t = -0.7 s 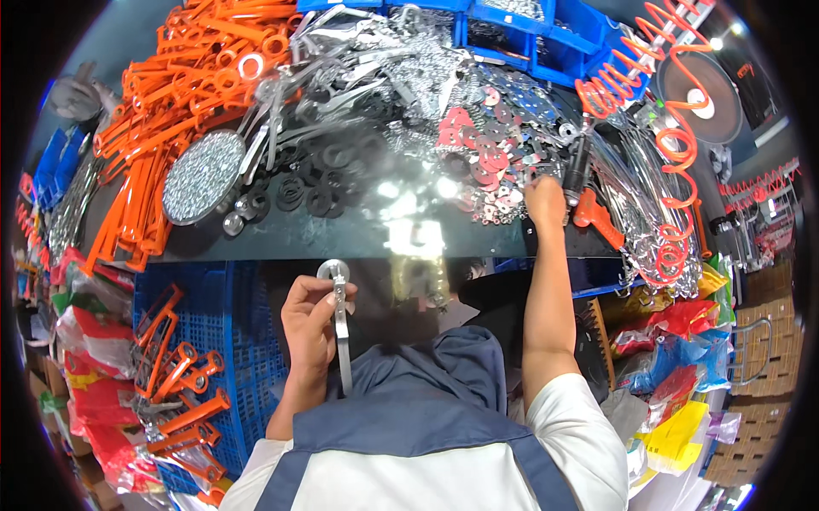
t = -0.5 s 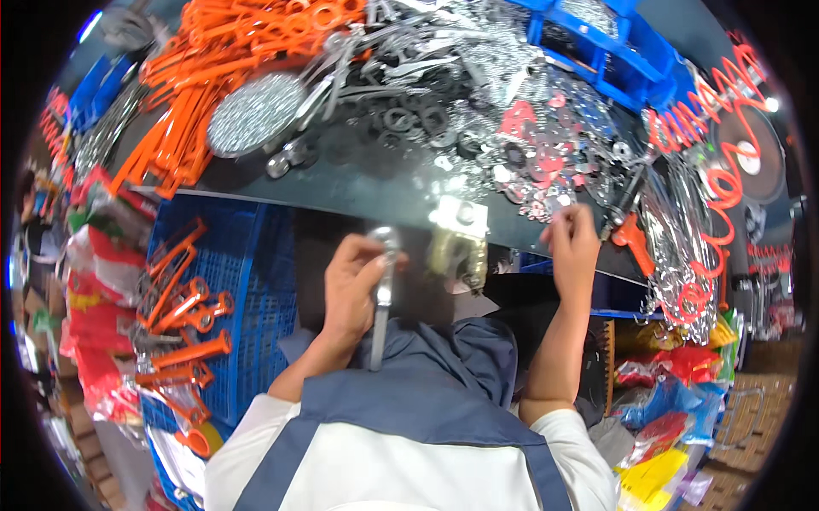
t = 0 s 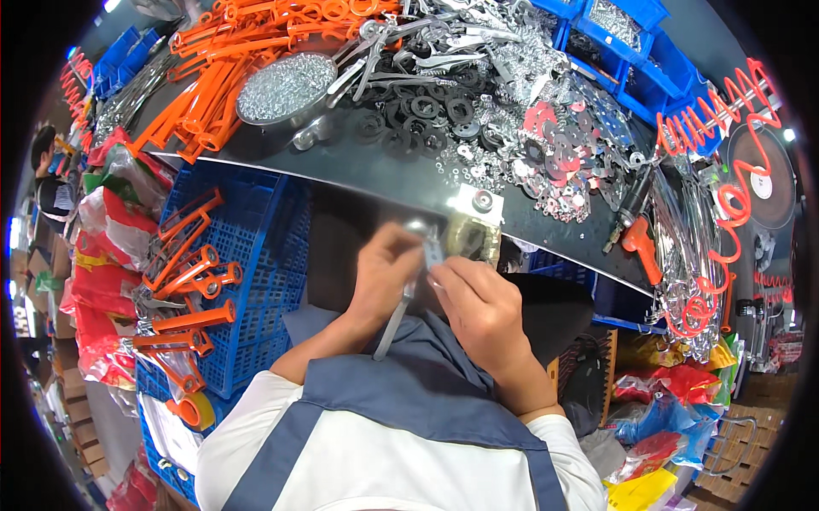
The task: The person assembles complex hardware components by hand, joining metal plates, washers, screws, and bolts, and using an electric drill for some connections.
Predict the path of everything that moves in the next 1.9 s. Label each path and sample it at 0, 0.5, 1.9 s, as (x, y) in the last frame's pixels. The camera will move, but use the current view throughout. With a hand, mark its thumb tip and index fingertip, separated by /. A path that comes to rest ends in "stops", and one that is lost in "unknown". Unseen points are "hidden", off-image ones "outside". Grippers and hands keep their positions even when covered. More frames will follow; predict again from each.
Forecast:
silver metal lever assembly with round head: (406, 287) (407, 304) (394, 270)
small red and silver metal plate: (433, 252) (440, 263) (409, 229)
left hand: (422, 250)/(421, 244) (436, 262)/(434, 253) (395, 251)/(403, 218)
right hand: (444, 288)/(441, 265) (435, 301)/(436, 270) (606, 356)/(600, 354)

